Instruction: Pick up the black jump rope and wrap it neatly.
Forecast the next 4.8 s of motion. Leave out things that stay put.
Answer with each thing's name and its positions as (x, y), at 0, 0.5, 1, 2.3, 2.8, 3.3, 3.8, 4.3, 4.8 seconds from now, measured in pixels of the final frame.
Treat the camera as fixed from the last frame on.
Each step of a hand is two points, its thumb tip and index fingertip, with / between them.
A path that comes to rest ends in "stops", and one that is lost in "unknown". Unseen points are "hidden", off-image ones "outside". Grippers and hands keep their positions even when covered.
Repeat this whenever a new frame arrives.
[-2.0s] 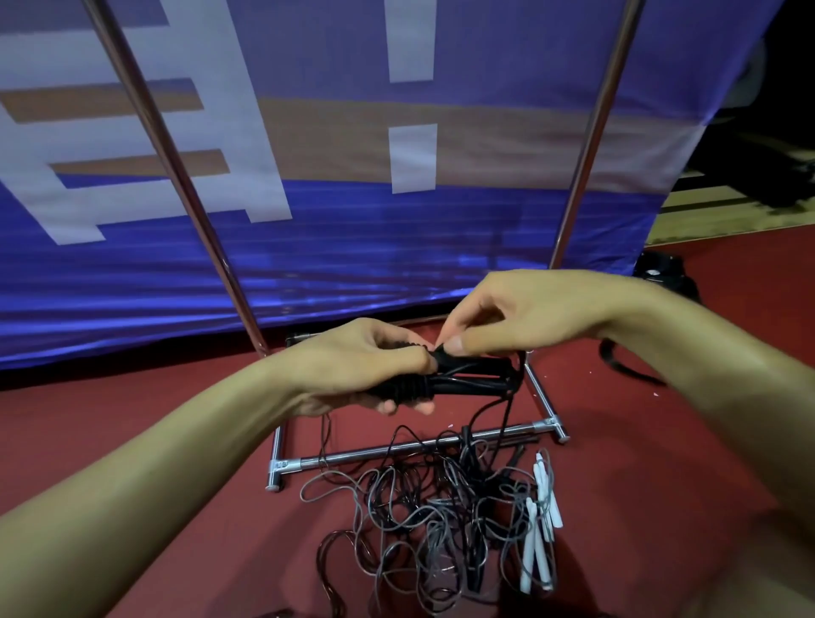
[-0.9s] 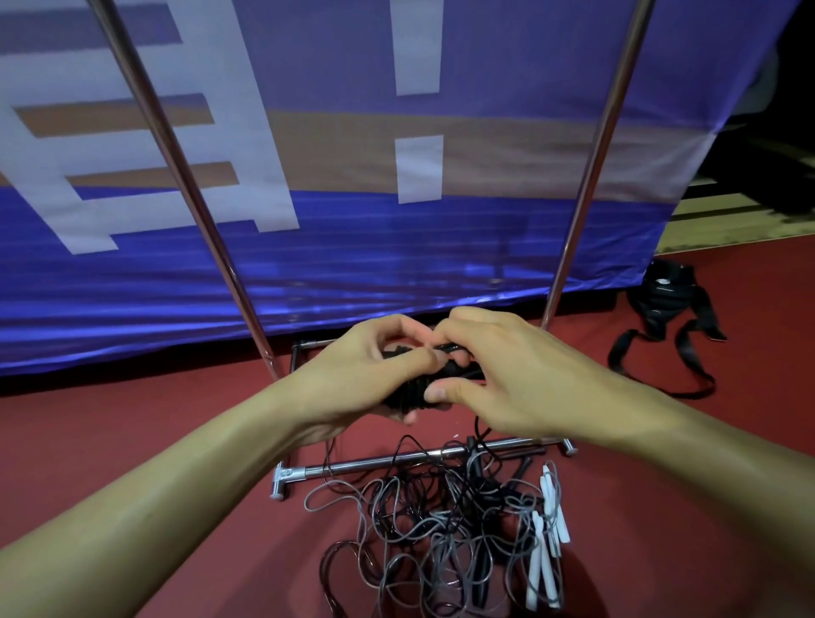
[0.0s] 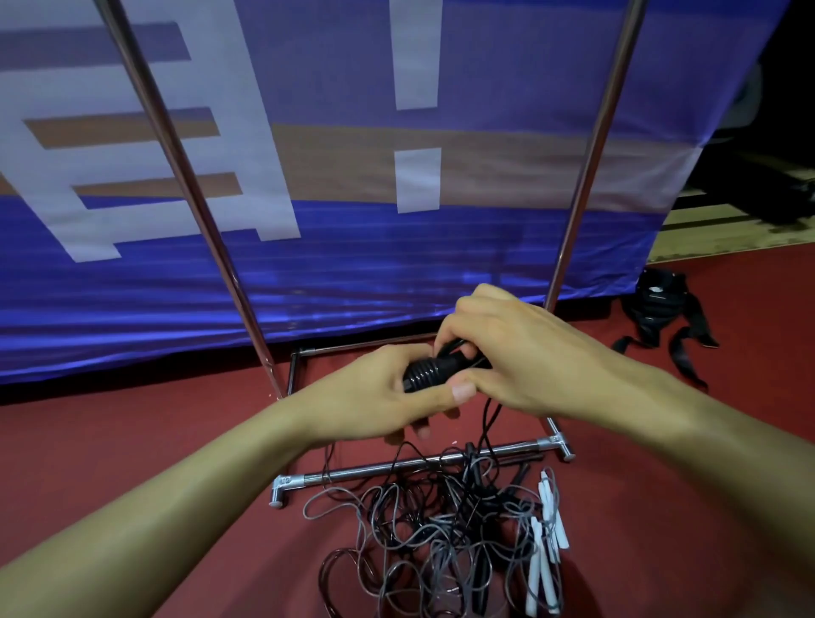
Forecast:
black jump rope: (420, 378) (404, 349) (404, 346) (437, 412) (418, 388) (392, 361) (381, 336) (370, 327) (433, 416)
left hand: (470, 389)/(459, 386) (441, 344)/(419, 354) (436, 338)/(421, 340) (450, 429)/(451, 411) (440, 408)/(426, 394) (429, 356)/(418, 354) (385, 290)/(381, 337) (391, 281)/(394, 314) (466, 429)/(455, 418)
right hand: (448, 375)/(435, 350) (446, 340)/(458, 333) (469, 344)/(467, 349) (468, 390)/(463, 401) (437, 365)/(437, 356) (438, 360)/(450, 351) (408, 348)/(414, 355) (416, 369)/(424, 413) (455, 367)/(467, 374)

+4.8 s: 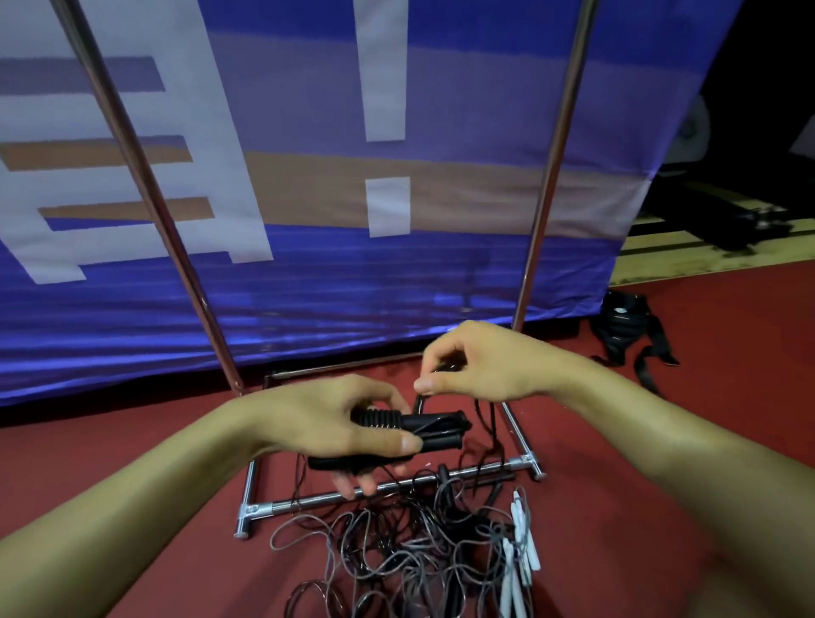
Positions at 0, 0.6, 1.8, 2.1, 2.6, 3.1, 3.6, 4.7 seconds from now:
black jump rope: (390, 435) (368, 388) (369, 396) (377, 420) (349, 371) (363, 382) (365, 399) (349, 389)
left hand: (418, 446)/(411, 436) (385, 340)/(398, 370) (395, 395)/(388, 395) (412, 425)/(410, 425) (372, 336)/(382, 359) (383, 353)/(383, 373) (405, 385)/(395, 397) (393, 366)/(375, 365)
right hand: (411, 386)/(425, 393) (408, 377)/(376, 349) (408, 378)/(425, 396) (393, 386)/(409, 391) (397, 347)/(377, 327) (417, 379)/(393, 386) (421, 390)/(420, 399) (413, 373)/(388, 342)

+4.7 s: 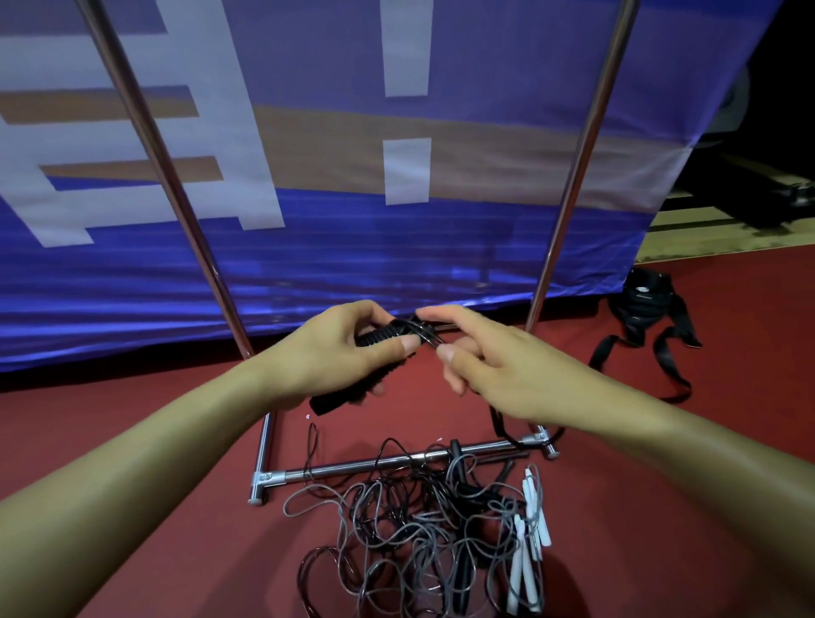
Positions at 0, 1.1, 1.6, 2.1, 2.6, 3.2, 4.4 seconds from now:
black jump rope: (369, 363) (379, 354) (389, 348) (430, 353) (441, 332) (426, 327) (435, 332)
left hand: (417, 340)/(396, 339) (419, 303)/(407, 334) (435, 318)/(417, 322) (478, 321)/(433, 307) (419, 273)/(431, 284) (403, 265)/(417, 262) (418, 286)/(425, 290)
right hand: (439, 348)/(412, 314) (458, 366)/(460, 382) (435, 342)/(424, 368) (454, 279)/(467, 329) (482, 268)/(497, 311) (478, 266)/(493, 312) (484, 267)/(490, 316)

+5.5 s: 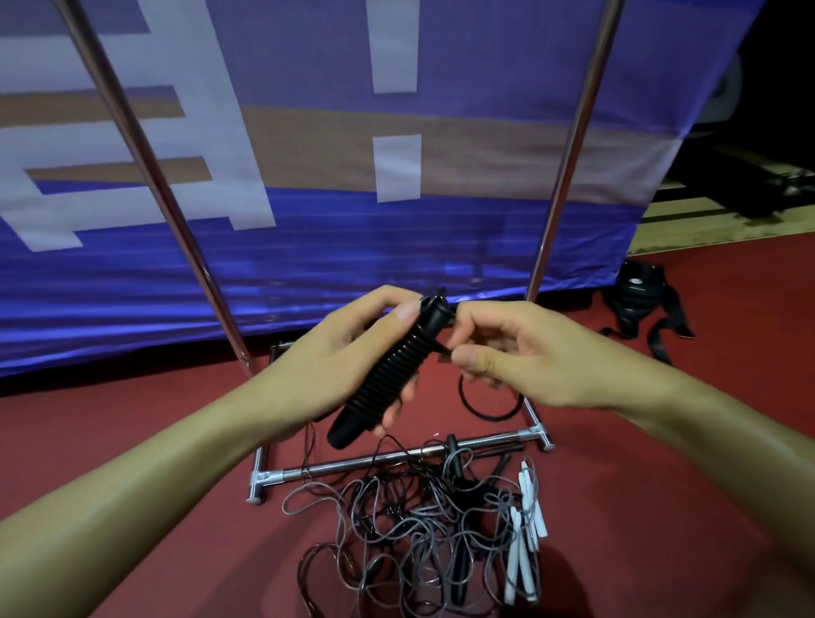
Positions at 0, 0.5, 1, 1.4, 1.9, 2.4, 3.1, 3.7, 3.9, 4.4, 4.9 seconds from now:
black jump rope: (392, 372) (385, 413) (384, 414) (366, 380) (346, 359) (379, 400) (393, 444) (382, 380) (377, 371) (382, 358) (390, 345)
left hand: (421, 311)/(426, 333) (430, 377)/(415, 397) (439, 413)/(439, 401) (399, 319)/(404, 349) (383, 298)/(372, 328) (426, 380)/(409, 381) (452, 459)/(458, 431) (443, 356)/(424, 351) (434, 335)/(415, 331) (422, 311)/(413, 321) (433, 328)/(417, 315)
right hand: (450, 352)/(460, 361) (463, 364)/(453, 400) (413, 365)/(424, 369) (439, 358)/(395, 313) (466, 359)/(453, 385) (474, 319)/(447, 322) (440, 308)/(468, 331) (472, 311)/(450, 312) (463, 308)/(463, 334) (448, 315)/(459, 332) (447, 313)/(428, 324)

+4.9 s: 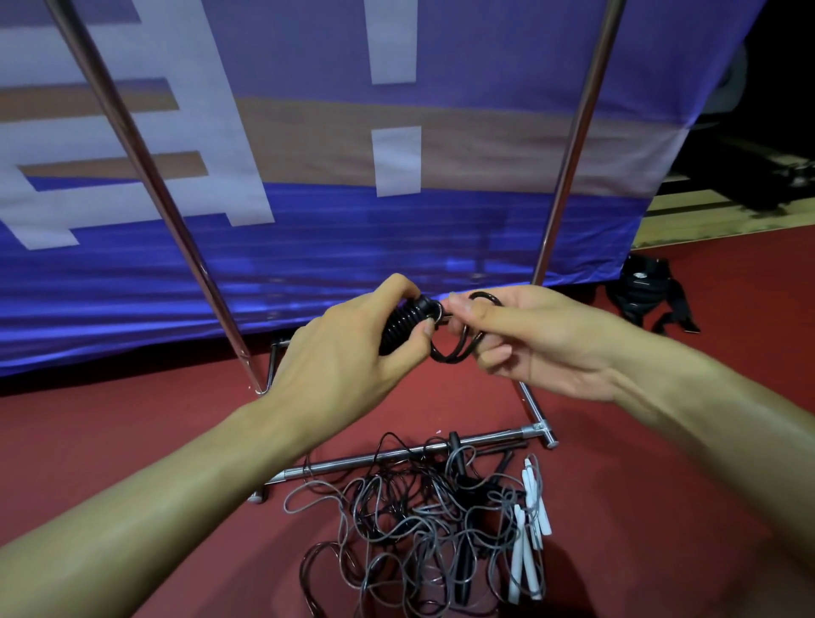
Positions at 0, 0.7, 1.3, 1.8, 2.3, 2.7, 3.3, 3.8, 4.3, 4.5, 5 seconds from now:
black jump rope: (390, 342) (366, 326) (355, 346) (350, 352) (385, 352) (390, 362) (397, 363) (404, 373) (404, 369) (406, 363) (402, 370)
left hand: (434, 324)/(418, 311) (405, 295)/(393, 296) (396, 287)/(388, 298) (394, 300)/(410, 292) (427, 331)/(438, 300) (436, 360)/(427, 325) (442, 347)/(418, 347) (454, 387)/(422, 361) (452, 368)/(428, 350) (451, 368)/(425, 346) (445, 371)/(422, 356)
right hand: (448, 308)/(429, 320) (458, 375)/(442, 347) (433, 392)/(426, 374) (425, 372)/(405, 365) (445, 318)/(464, 328) (448, 342)/(458, 342) (452, 349)/(449, 312) (457, 362)/(458, 349) (465, 345)/(476, 341) (460, 341)/(455, 325) (473, 349)/(446, 344)

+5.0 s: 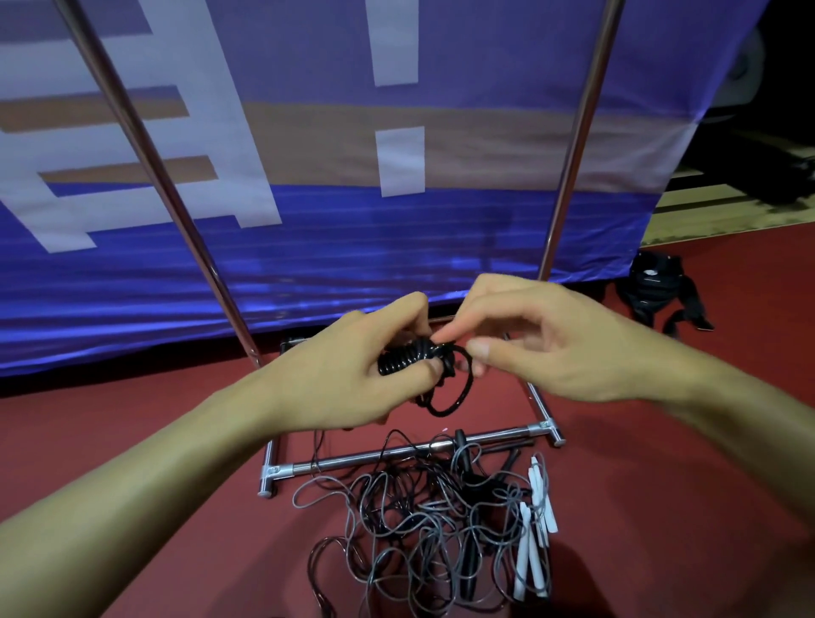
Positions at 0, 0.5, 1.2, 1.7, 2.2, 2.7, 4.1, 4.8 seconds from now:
black jump rope: (399, 364) (401, 371) (377, 400) (369, 396) (366, 385) (385, 371) (408, 367) (431, 372)
left hand: (440, 365)/(418, 350) (443, 362)/(418, 347) (435, 355)/(407, 356) (430, 352)/(406, 354) (431, 347)/(408, 339) (446, 368)/(410, 343) (468, 384)/(435, 349) (476, 385)/(448, 340)
right hand: (468, 344)/(442, 338) (450, 360)/(456, 347) (453, 371)/(434, 350) (423, 359)/(436, 342) (436, 342)/(449, 327) (441, 356)/(439, 311) (463, 348)/(469, 342) (462, 368)/(462, 358)

